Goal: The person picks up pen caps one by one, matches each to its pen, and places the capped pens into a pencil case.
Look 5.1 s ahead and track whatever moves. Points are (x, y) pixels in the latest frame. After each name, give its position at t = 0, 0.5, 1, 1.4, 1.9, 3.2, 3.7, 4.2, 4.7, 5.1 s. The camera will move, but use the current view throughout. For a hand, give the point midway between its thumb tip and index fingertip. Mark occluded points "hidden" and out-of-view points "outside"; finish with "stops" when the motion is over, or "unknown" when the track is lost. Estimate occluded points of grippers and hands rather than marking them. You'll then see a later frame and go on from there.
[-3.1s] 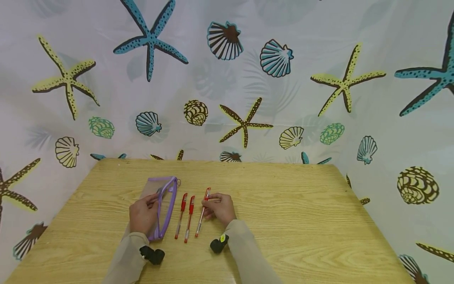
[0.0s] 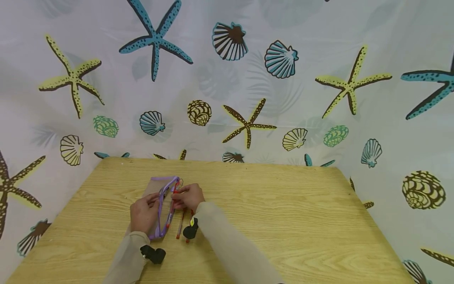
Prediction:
right hand: (177, 192) (174, 190) (178, 187) (183, 187) (191, 187) (198, 196) (196, 202) (196, 203) (196, 201) (197, 200)

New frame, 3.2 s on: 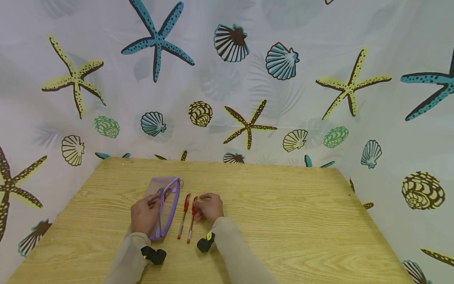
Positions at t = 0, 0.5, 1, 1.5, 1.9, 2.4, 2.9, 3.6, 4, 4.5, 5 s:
red capped pen: (192, 220) (192, 221) (195, 219) (195, 218) (194, 217) (193, 216) (192, 216) (191, 213) (185, 210) (176, 208) (173, 207)
right hand: (198, 197) (197, 202) (196, 204) (197, 202) (198, 200) (198, 198) (197, 197) (197, 195) (191, 192) (184, 190) (179, 189)

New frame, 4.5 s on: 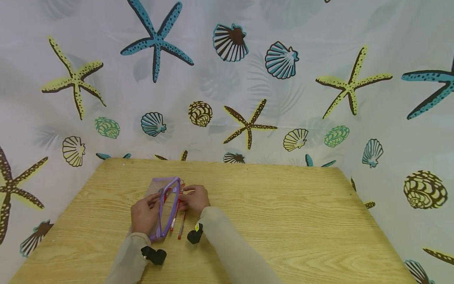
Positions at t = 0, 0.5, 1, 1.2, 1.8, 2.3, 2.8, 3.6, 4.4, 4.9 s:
red capped pen: (177, 208) (174, 207) (163, 208) stops
right hand: (184, 190) (180, 189) (174, 188) (174, 189) (179, 188) (185, 187) (192, 187) (193, 193) (189, 203) (190, 204)

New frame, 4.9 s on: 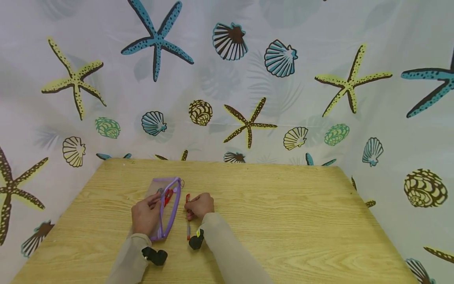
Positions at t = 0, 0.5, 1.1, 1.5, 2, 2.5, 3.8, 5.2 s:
red capped pen: (188, 216) (189, 215) (188, 213) (185, 212) (185, 210) (181, 206) (167, 207) (168, 206)
right hand: (190, 203) (190, 201) (191, 199) (189, 196) (191, 193) (187, 189) (174, 191) (186, 191)

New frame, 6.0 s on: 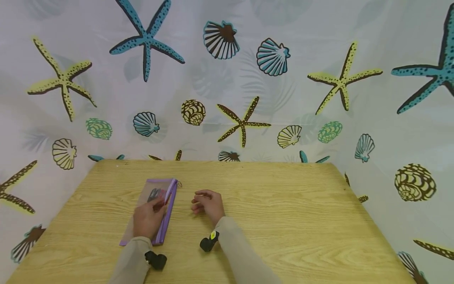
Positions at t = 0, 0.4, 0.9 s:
right hand: (198, 191) (206, 192) (221, 195)

